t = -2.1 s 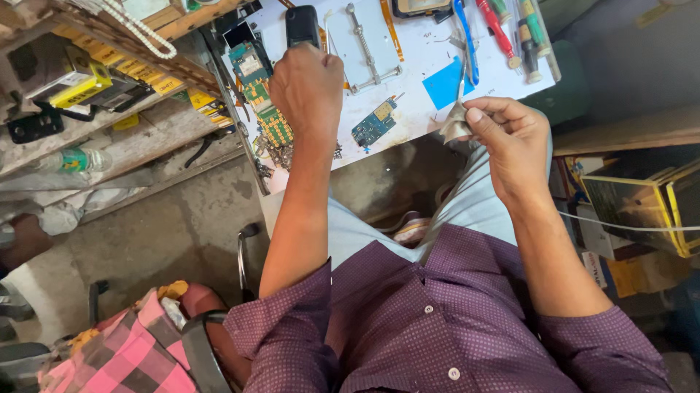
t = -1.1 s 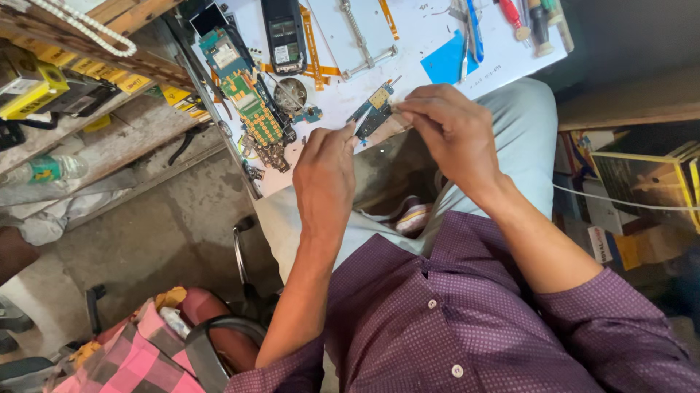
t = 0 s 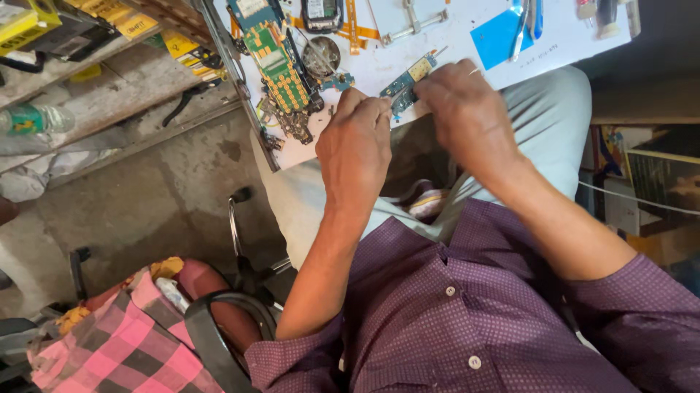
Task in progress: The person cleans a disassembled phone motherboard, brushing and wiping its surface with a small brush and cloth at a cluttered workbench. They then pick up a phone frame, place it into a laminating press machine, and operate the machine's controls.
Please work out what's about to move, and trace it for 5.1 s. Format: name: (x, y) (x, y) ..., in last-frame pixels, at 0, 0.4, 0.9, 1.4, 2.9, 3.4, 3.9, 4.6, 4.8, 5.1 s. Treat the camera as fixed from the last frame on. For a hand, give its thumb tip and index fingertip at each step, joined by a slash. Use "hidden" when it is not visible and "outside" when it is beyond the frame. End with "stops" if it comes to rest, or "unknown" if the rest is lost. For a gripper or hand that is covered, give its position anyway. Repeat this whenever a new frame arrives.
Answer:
small grey-beige cloth: (423, 105) (432, 100) (470, 63) (465, 88) hidden hidden hidden (433, 97) (437, 96) (440, 97)
right hand: (441, 100)/(423, 85) (444, 86)/(431, 79) (492, 47)/(488, 41) (481, 73)/(482, 56) unknown

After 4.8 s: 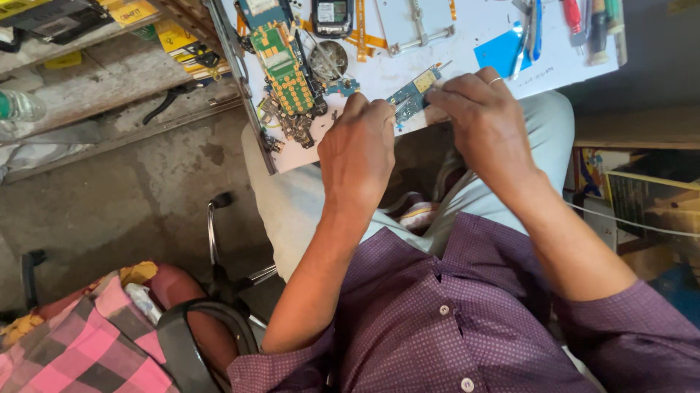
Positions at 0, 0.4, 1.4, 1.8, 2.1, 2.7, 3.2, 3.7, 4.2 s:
small grey-beige cloth: (435, 109) (437, 110) (436, 111) (436, 110) (441, 108) (447, 106) (518, 23) outside (538, 4)
blue and white toothbrush: (529, 31) (529, 31) (529, 31) (529, 31) (529, 31) (529, 31) (529, 31) (529, 31) (525, 49)
right hand: (455, 106)/(435, 92) (454, 103)/(438, 99) (445, 108)/(432, 103) (447, 105)/(429, 98) (451, 101)/(436, 97) (456, 101)/(441, 95) outside outside (516, 19)/(539, 0)

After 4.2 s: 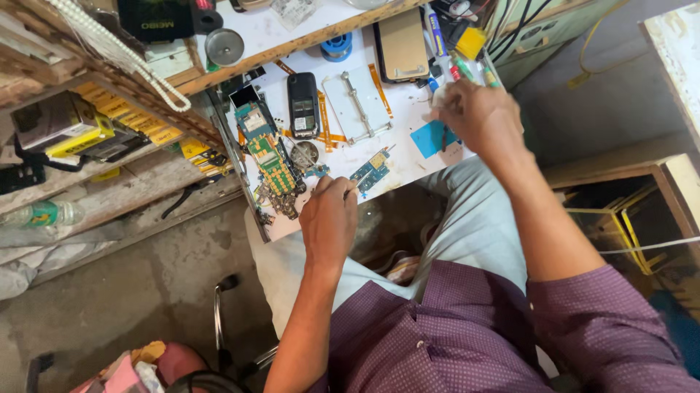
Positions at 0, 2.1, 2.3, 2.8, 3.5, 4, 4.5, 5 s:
blue and white toothbrush: (447, 127) hidden hidden (416, 156) (411, 160) (407, 159) (405, 158) (413, 150)
right hand: (442, 108)/(454, 94) outside (533, 39)/(526, 43) (450, 157)/(432, 152) (441, 150)/(424, 149) (432, 152)/(422, 152) (433, 152)/(416, 149) (433, 152)/(421, 146)

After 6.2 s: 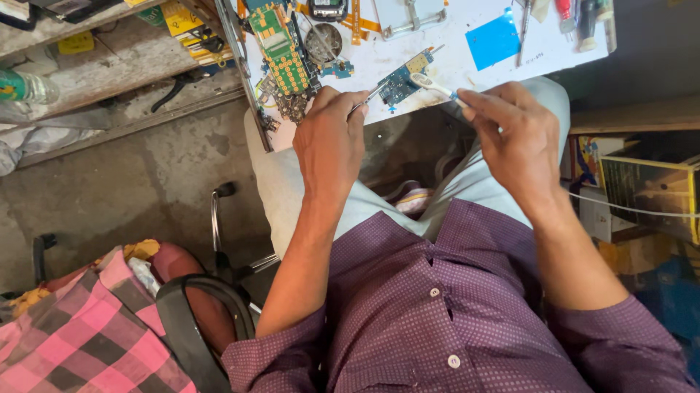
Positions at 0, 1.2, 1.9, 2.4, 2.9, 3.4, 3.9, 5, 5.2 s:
blue and white toothbrush: (452, 95) (445, 105) (429, 114) (430, 113) (434, 115) (430, 104) (499, 81) hidden hidden
left hand: (364, 107)/(365, 95) (364, 109)/(367, 97) (364, 109)/(369, 98) (365, 107)/(370, 98) (365, 111)/(369, 98) (364, 100)/(365, 100) (365, 109)/(362, 112) (361, 108)/(364, 99) (361, 110)/(366, 101)
right hand: (471, 110)/(465, 91) (460, 134)/(447, 108) (456, 133)/(444, 112) (452, 135)/(442, 113) (455, 135)/(442, 113) (453, 129)/(437, 108) (501, 101)/(505, 79) outside outside

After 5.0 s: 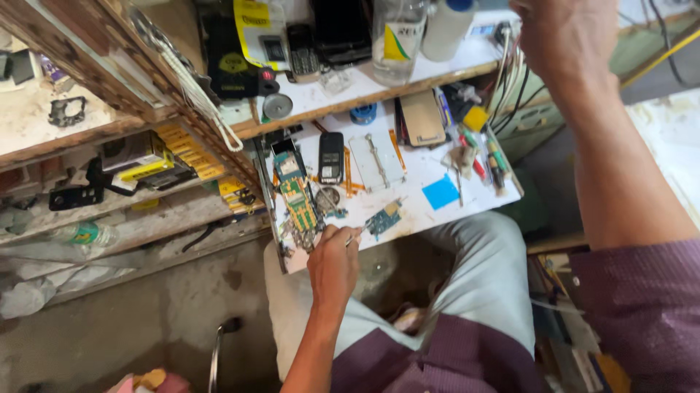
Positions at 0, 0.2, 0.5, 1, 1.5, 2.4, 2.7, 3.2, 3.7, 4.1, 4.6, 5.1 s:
blue and white toothbrush: hidden hidden (469, 105) (414, 234) (399, 236) (394, 238) (392, 235) (404, 237) (396, 231) (392, 245) (399, 229) (395, 239)
right hand: (527, 17)/(520, 14) (519, 6)/(520, 7) (484, 133)/(477, 104) (423, 254)/(411, 224) (417, 259)/(399, 228) (419, 258)/(397, 227) (419, 260)/(395, 229) (417, 261)/(402, 230) (412, 260)/(397, 231) (419, 273)/(395, 236) (414, 261)/(395, 229) (415, 264)/(395, 232)

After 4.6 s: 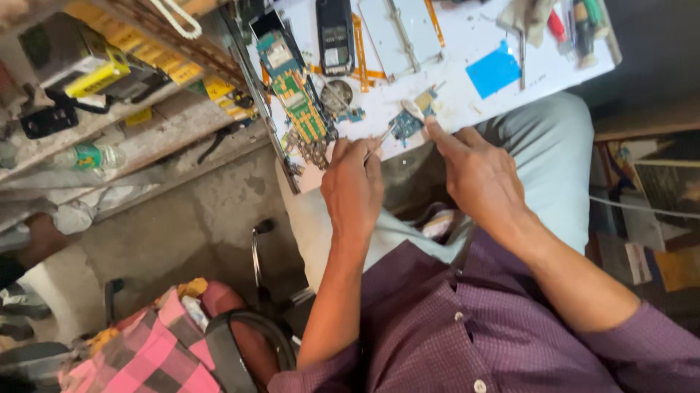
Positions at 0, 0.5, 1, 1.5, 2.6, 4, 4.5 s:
blue and white toothbrush: (430, 126) (425, 139) (431, 139) (426, 132) (428, 117) (417, 135) (422, 140)

